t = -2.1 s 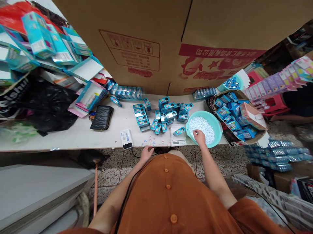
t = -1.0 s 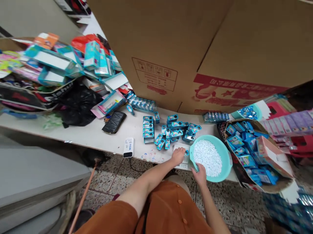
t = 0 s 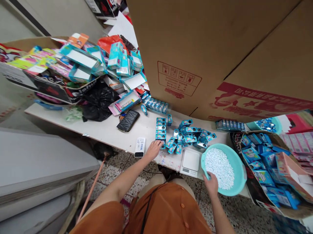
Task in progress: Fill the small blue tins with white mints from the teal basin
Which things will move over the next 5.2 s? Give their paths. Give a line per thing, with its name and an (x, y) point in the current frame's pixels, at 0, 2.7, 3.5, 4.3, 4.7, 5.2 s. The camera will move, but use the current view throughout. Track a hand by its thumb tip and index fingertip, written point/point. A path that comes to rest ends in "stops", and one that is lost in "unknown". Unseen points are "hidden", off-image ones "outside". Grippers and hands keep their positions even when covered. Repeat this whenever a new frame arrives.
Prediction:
left hand: (158, 147)/(164, 143) (167, 130)/(166, 120) (163, 130)/(159, 123) (149, 165)/(146, 160) (135, 149)/(131, 146) (143, 149)/(135, 140)
right hand: (204, 174)/(206, 172) (217, 170)/(223, 164) (202, 173)/(206, 170) (205, 172)/(208, 167) (178, 155)/(179, 150) (164, 127)/(166, 129)

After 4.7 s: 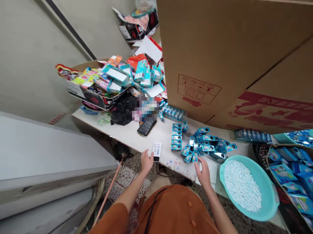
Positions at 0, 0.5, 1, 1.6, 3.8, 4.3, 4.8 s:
small blue tin: (176, 148) (176, 148) (177, 149) (162, 143) (159, 141) stops
display tray of blue tins: (177, 136) (176, 136) (177, 137) (165, 132) stops
white power bank: (157, 151) (155, 146) (141, 143) (127, 134) (127, 138) stops
empty teal cardboard tray: (155, 90) (155, 90) (155, 90) (155, 90) (156, 111) (170, 149) (171, 152)
left hand: (153, 153)/(149, 150) (159, 154)/(153, 145) (145, 150)/(139, 144) (132, 139)/(123, 136) (146, 124)/(146, 120) (161, 157)/(158, 153) (166, 160)/(163, 158)
right hand: (196, 164)/(197, 159) (181, 134)/(182, 135) (180, 132)/(180, 135) (167, 127)/(166, 129) (177, 174)/(174, 177) (177, 162)/(174, 165) (171, 168)/(171, 172)

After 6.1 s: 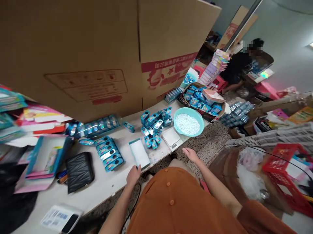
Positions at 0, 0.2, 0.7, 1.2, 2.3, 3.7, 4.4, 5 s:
small blue tin: hidden (158, 126) (160, 125) (171, 130) hidden (171, 136) stops
left hand: (140, 165)/(138, 169) (139, 164)/(134, 165) (164, 127)/(158, 122) (174, 131)/(169, 128) unknown
right hand: (184, 149)/(182, 153) (193, 137)/(191, 140) (199, 129)/(196, 132) (197, 129)/(196, 132) (195, 130)/(194, 133) (192, 129)/(192, 131) stops

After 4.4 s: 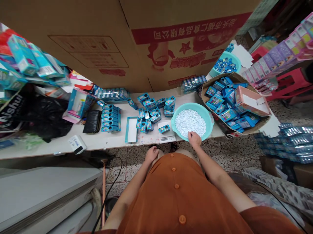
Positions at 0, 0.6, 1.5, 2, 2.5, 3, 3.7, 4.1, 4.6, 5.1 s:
small blue tin: (164, 129) (164, 129) (177, 123) (178, 123) (176, 125) (177, 124) (167, 126) (158, 127) (159, 129) (160, 130)
left hand: (158, 150)/(157, 148) (164, 133)/(161, 128) (177, 126)/(177, 121) (177, 127)/(178, 121) (176, 127)/(177, 122) (177, 128)/(176, 122) (169, 129)/(163, 124) (161, 130)/(154, 126) (161, 134)/(155, 129) (161, 133)/(157, 128)

